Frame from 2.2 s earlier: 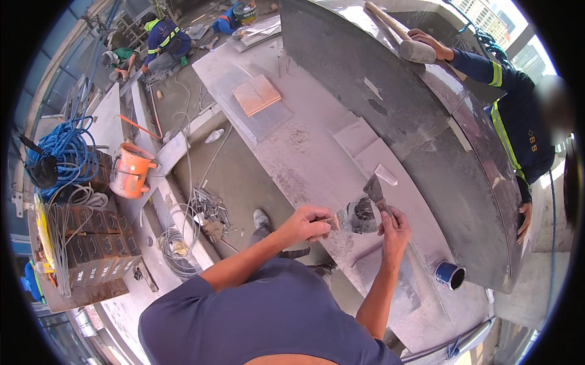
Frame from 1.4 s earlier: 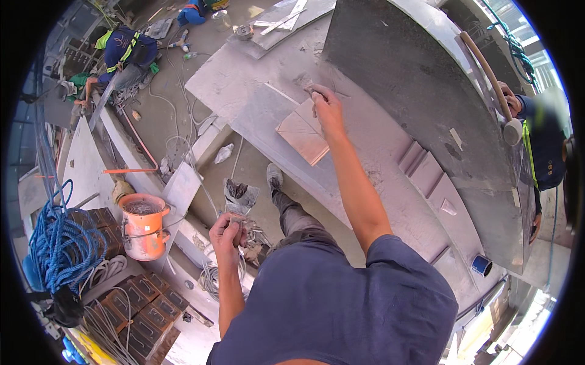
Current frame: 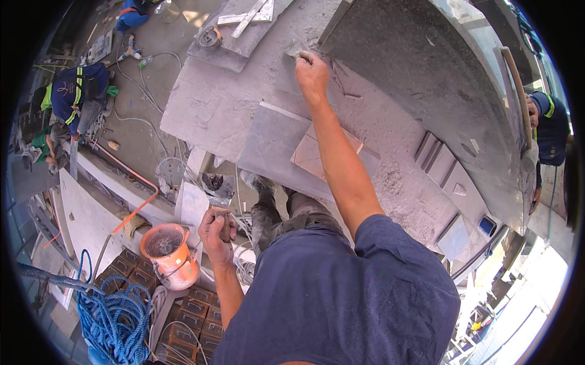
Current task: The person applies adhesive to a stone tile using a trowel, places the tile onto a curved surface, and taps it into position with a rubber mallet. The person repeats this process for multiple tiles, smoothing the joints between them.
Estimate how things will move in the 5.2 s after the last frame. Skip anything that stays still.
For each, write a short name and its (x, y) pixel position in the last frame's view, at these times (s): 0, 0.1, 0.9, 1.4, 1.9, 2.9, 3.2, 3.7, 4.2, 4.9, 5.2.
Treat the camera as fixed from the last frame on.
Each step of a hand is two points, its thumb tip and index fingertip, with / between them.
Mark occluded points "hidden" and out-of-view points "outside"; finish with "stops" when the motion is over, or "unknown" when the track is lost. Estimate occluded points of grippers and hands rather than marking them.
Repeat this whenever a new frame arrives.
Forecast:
wide putty knife with dark adhesive: (220, 202) (221, 201) (221, 199) (226, 188) (272, 142) (375, 279) (407, 288) (428, 285) (454, 266) (437, 192) (425, 200)
narrower putty knife with worn handle: (299, 55) (299, 55) (296, 53) (295, 47) (368, 124) (407, 318) (422, 314) (442, 309) (465, 283) (520, 238) (539, 235)
left hand: (218, 217)/(225, 211) (218, 217)/(226, 211) (218, 214)/(225, 209) (221, 204)/(228, 198) (256, 160)/(267, 156) (358, 283)/(356, 278) (397, 292)/(394, 287) (422, 289)/(419, 285) (449, 267)/(448, 267) (435, 197)/(431, 198) (424, 204)/(422, 205)
right hand: (300, 59)/(302, 52) (302, 60)/(303, 53) (296, 56)/(299, 51) (297, 51)/(296, 41) (385, 151)/(383, 128) (400, 328)/(406, 324) (416, 324)/(424, 319) (437, 318)/(444, 313) (459, 295)/(467, 288) (519, 236)/(517, 233) (536, 238)/(531, 236)

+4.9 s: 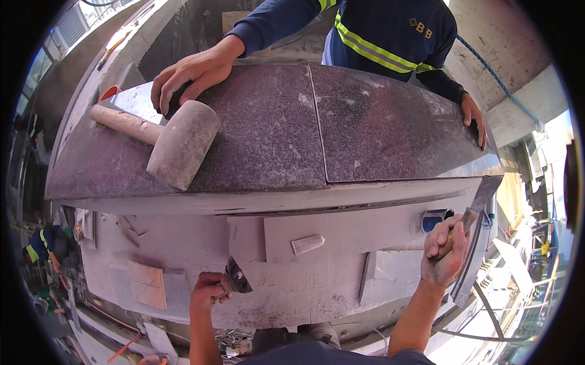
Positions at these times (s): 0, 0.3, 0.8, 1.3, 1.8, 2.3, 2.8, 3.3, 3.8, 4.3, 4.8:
wide putty knife with dark adhesive: (229, 280) (235, 291) (243, 291) (230, 307) (229, 312) (248, 330) (246, 335) (274, 278) (353, 298) (368, 318) (372, 315)
narrower putty knife with worn handle: (467, 223) (507, 171) (421, 102) (371, 79) (382, 72) (353, 63) (361, 65) (353, 305) (380, 312) (418, 313) (426, 309)
left hand: (218, 290)/(226, 290) (225, 298)/(231, 298) (229, 298)/(238, 297) (218, 314)/(231, 311) (218, 323)/(230, 319) (237, 341)/(247, 336) (237, 345)/(246, 337) (271, 303)/(272, 287) (345, 317)/(343, 305) (355, 336)/(361, 319) (362, 332)/(368, 319)
right hand: (461, 223)/(453, 219) (506, 186)/(491, 194) (429, 101)/(395, 125) (368, 85)/(348, 92) (379, 68)/(347, 72) (349, 72)/(330, 75) (361, 74)/(341, 71) (363, 314)/(350, 304) (386, 320)/(374, 315) (422, 315)/(425, 313) (437, 311)/(429, 312)

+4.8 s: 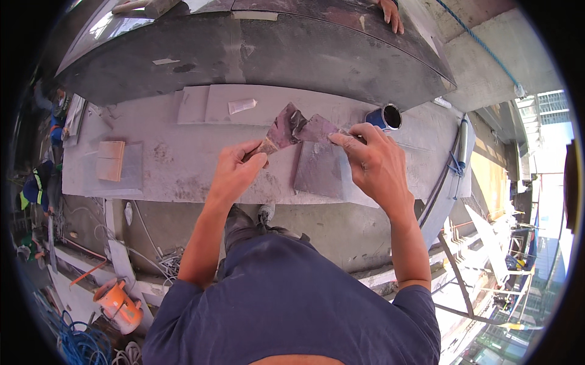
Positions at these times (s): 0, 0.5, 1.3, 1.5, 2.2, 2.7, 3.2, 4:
wide putty knife with dark adhesive: (274, 140) (280, 152) (290, 157) (295, 163) (305, 124) (296, 134) (293, 146) (289, 153)
narrower putty knife with worn handle: (334, 136) (331, 142) (345, 155) (352, 151) (328, 161) (324, 147) (360, 134) (346, 145)
left hand: (262, 158)/(272, 151) (266, 167)/(275, 161) (274, 169)/(285, 163) (275, 176)/(290, 167) (294, 147)/(297, 131) (285, 156)/(287, 138) (273, 160)/(288, 146) (276, 169)/(286, 162)
right hand: (355, 152)/(337, 138) (350, 150)/(333, 139) (360, 170)/(349, 155) (361, 163)/(356, 149) (331, 174)/(328, 156) (327, 159)/(322, 141) (372, 148)/(366, 134) (368, 159)/(351, 147)

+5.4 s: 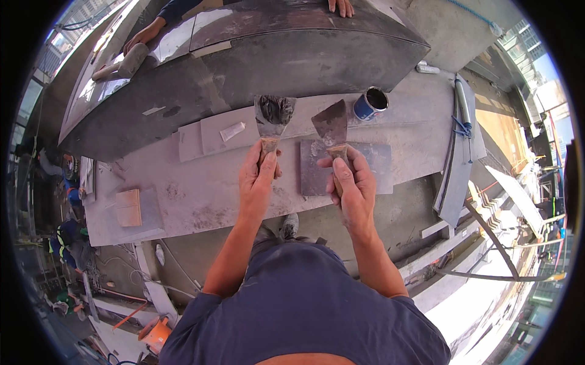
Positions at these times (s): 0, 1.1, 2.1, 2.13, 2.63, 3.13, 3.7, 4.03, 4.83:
wide putty knife with dark adhesive: (271, 133) (275, 145) (261, 160) (261, 162) (255, 154) (262, 141) (291, 164) (279, 165) (279, 174)
narrower putty knife with worn handle: (337, 146) (328, 131) (294, 162) (294, 162) (285, 163) (326, 156) (311, 156) (329, 153) (320, 153)
left hand: (270, 154)/(273, 139) (266, 161)/(272, 151) (250, 146)/(272, 157) (249, 146)/(271, 157) (243, 165)/(263, 178) (254, 162)/(263, 155) (276, 186)/(278, 167) (265, 180)/(277, 169) (269, 190)/(277, 185)
right hand: (340, 160)/(334, 145) (331, 146)/(329, 125) (302, 166)/(292, 170) (304, 169)/(293, 172) (296, 169)/(285, 175) (330, 169)/(321, 161) (318, 168)/(309, 160) (339, 165)/(333, 147) (338, 161)/(322, 151)

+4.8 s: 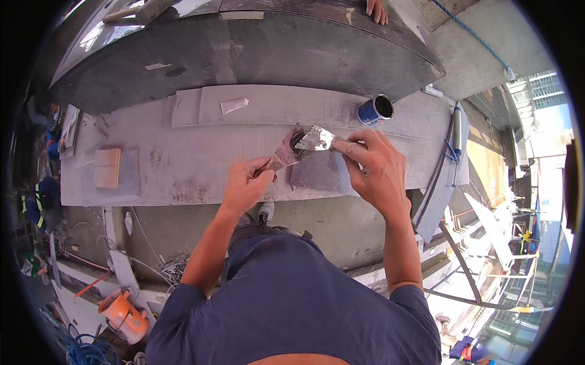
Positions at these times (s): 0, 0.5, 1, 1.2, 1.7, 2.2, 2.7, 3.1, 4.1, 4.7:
wide putty knife with dark adhesive: (282, 157) (275, 151) (286, 151) (287, 152) (284, 141) (292, 113) (291, 135) (284, 137) (270, 140) (222, 112)
narrower putty knife with worn handle: (334, 143) (330, 136) (338, 144) (339, 141) (357, 128) (320, 146) (346, 137) (373, 119) (327, 113) (288, 72)
left hand: (268, 171)/(276, 167) (266, 167)/(276, 161) (274, 165)/(285, 158) (274, 166)/(284, 159) (265, 160)/(281, 148) (286, 141)/(291, 124) (275, 156)/(283, 139) (265, 160)/(277, 143) (256, 159)/(266, 143) (204, 130)/(222, 118)
right hand: (348, 155)/(336, 142) (350, 156)/(338, 142) (358, 157)/(348, 144) (359, 156)/(349, 141) (360, 151)/(363, 133) (327, 166)/(326, 146) (350, 153)/(355, 132) (380, 142)/(378, 124) (353, 133)/(334, 118) (309, 86)/(293, 66)

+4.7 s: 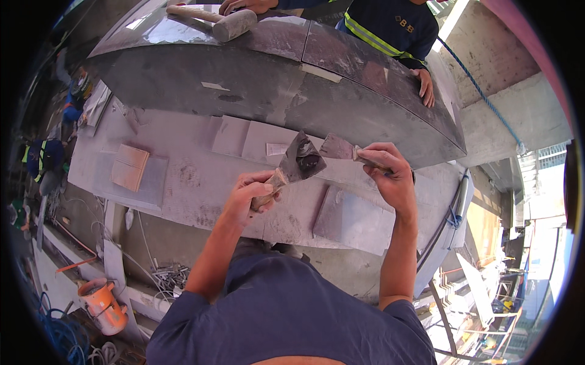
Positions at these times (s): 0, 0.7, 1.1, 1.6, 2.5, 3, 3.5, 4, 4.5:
wide putty knife with dark adhesive: (287, 171) (292, 142) (285, 142) (277, 135) (277, 142) (276, 139) (279, 134) (285, 131) (297, 116)
narrower putty knife with worn handle: (355, 152) (317, 140) (338, 125) (332, 115) (327, 128) (343, 109) (327, 118) (356, 124) (341, 152)
left hand: (268, 184)/(283, 174) (281, 158)/(285, 144) (270, 155)/(281, 143) (265, 151)/(274, 140) (265, 158)/(274, 147) (257, 151)/(272, 144) (266, 150)/(274, 140) (264, 145)/(280, 138) (289, 137)/(290, 120)
right hand: (368, 169)/(362, 150) (323, 151)/(322, 140) (350, 136)/(343, 122) (357, 124)/(340, 110) (352, 133)/(331, 122) (358, 123)/(344, 105) (355, 127)/(331, 113) (364, 139)/(358, 117) (348, 159)/(339, 150)

